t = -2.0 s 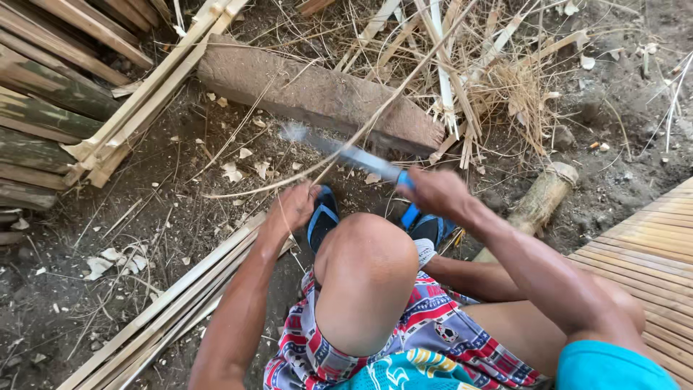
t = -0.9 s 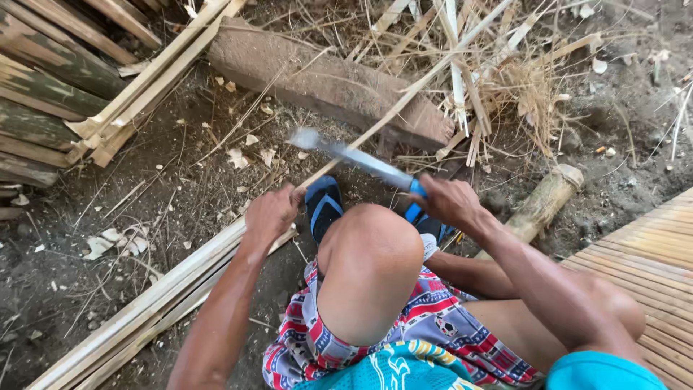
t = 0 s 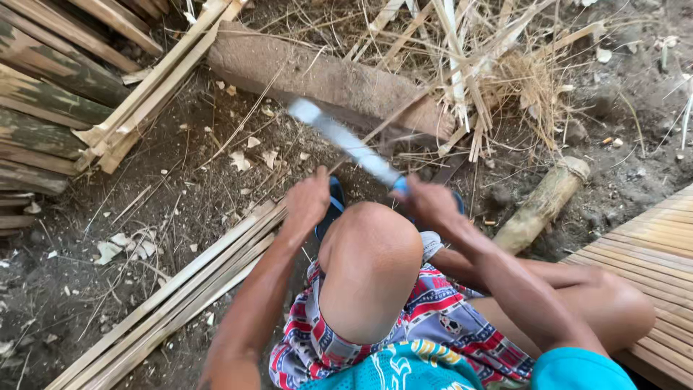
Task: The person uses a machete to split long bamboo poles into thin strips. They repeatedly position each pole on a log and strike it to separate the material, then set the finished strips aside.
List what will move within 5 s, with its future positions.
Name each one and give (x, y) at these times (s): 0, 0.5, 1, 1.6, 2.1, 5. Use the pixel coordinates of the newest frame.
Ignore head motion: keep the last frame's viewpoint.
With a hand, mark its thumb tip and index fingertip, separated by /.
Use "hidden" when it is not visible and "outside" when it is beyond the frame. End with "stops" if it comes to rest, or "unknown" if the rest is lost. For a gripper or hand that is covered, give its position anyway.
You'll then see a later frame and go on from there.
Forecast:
blue-handled machete: (355, 148) (413, 105) (458, 85) (476, 73) (465, 75) (403, 51)
long thin bamboo strip: (417, 100) (396, 112) (410, 103) (401, 101) (372, 118) outside
left hand: (324, 178)/(319, 183) (315, 189)/(307, 190) (316, 189)/(313, 168) (296, 185)/(295, 188) (285, 199)/(282, 214) outside
right hand: (407, 183)/(423, 180) (426, 162)/(440, 163) (465, 133)/(478, 139) (468, 121)/(482, 130) (468, 125)/(476, 132) (417, 155)/(431, 125)

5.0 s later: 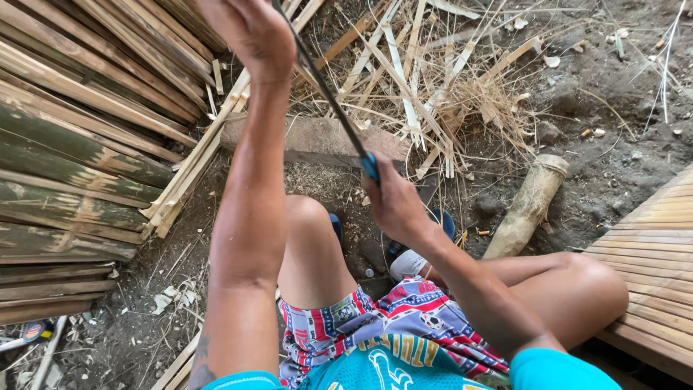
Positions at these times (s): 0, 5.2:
blue-handled machete: (336, 106) (360, 110)
right hand: (368, 182)/(373, 156) (385, 171)/(380, 180)

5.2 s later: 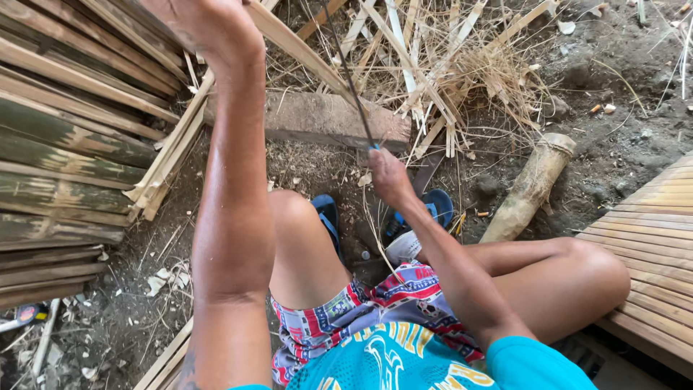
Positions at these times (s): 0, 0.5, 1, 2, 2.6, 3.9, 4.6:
blue-handled machete: (353, 89) (372, 114) (339, 89) (362, 106) (347, 102) (318, 171) (335, 161)
long thin bamboo strip: hidden (259, 5) (262, 10) (269, 20) (246, 49) (116, 334) outside
right hand: (380, 154)/(375, 163) (380, 155)/(379, 171) (352, 147)/(354, 159) (380, 148)/(384, 169) (373, 150)/(375, 166) (341, 185)/(349, 175) (352, 204)/(365, 195)

